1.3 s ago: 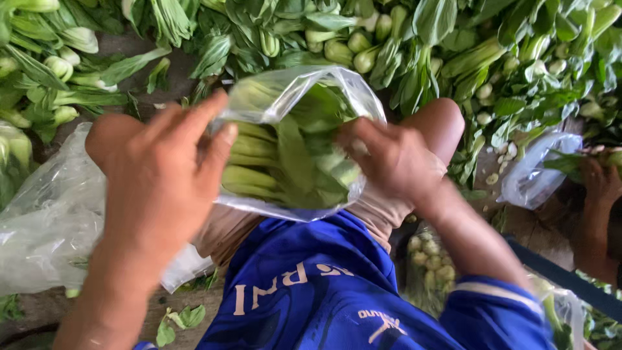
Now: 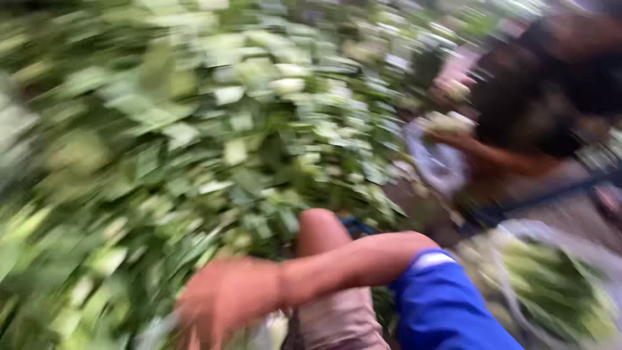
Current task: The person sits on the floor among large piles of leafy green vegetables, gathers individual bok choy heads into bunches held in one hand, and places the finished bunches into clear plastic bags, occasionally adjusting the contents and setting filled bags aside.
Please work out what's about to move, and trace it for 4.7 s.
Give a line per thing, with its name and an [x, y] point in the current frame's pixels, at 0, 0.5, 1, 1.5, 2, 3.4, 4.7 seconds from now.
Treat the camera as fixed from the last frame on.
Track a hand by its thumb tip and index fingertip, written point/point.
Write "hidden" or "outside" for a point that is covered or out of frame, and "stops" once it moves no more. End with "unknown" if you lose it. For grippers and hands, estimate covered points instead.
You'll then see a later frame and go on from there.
clear plastic bag of bok choy: [260, 335] [247, 326] [229, 314] [219, 315] stops

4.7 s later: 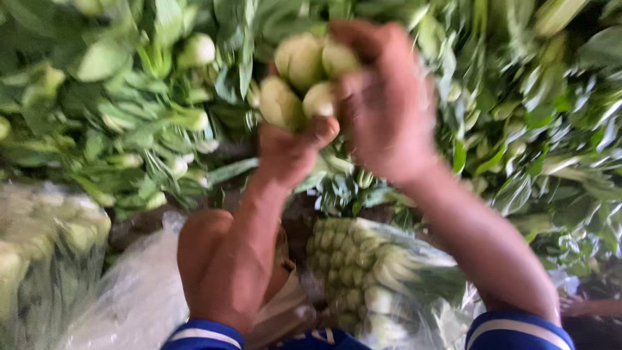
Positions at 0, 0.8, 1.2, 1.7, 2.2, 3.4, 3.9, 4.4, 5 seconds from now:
large bunch of bok choy: [303, 80] [279, 104] [148, 100] [190, 81] [246, 92] [207, 79] [208, 78] [225, 69] [226, 71]
small bunch of bok choy: hidden hidden hidden hidden hidden hidden [421, 16] [394, 29] [379, 19]
left hand: [330, 116]/[297, 52] [318, 141]/[300, 72] [170, 94]/[128, 45] [231, 82]/[196, 51] [303, 113]/[259, 47] [243, 85]/[199, 52] [248, 82]/[206, 53] [274, 91]/[237, 63] [286, 105]/[249, 73]
right hand: [371, 66]/[362, 26] [310, 133]/[333, 40] [310, 119]/[332, 101] [357, 113]/[354, 89] [389, 57]/[421, 21] [349, 78]/[337, 67] [407, 55]/[399, 30] [376, 45]/[393, 18] [361, 29]/outside

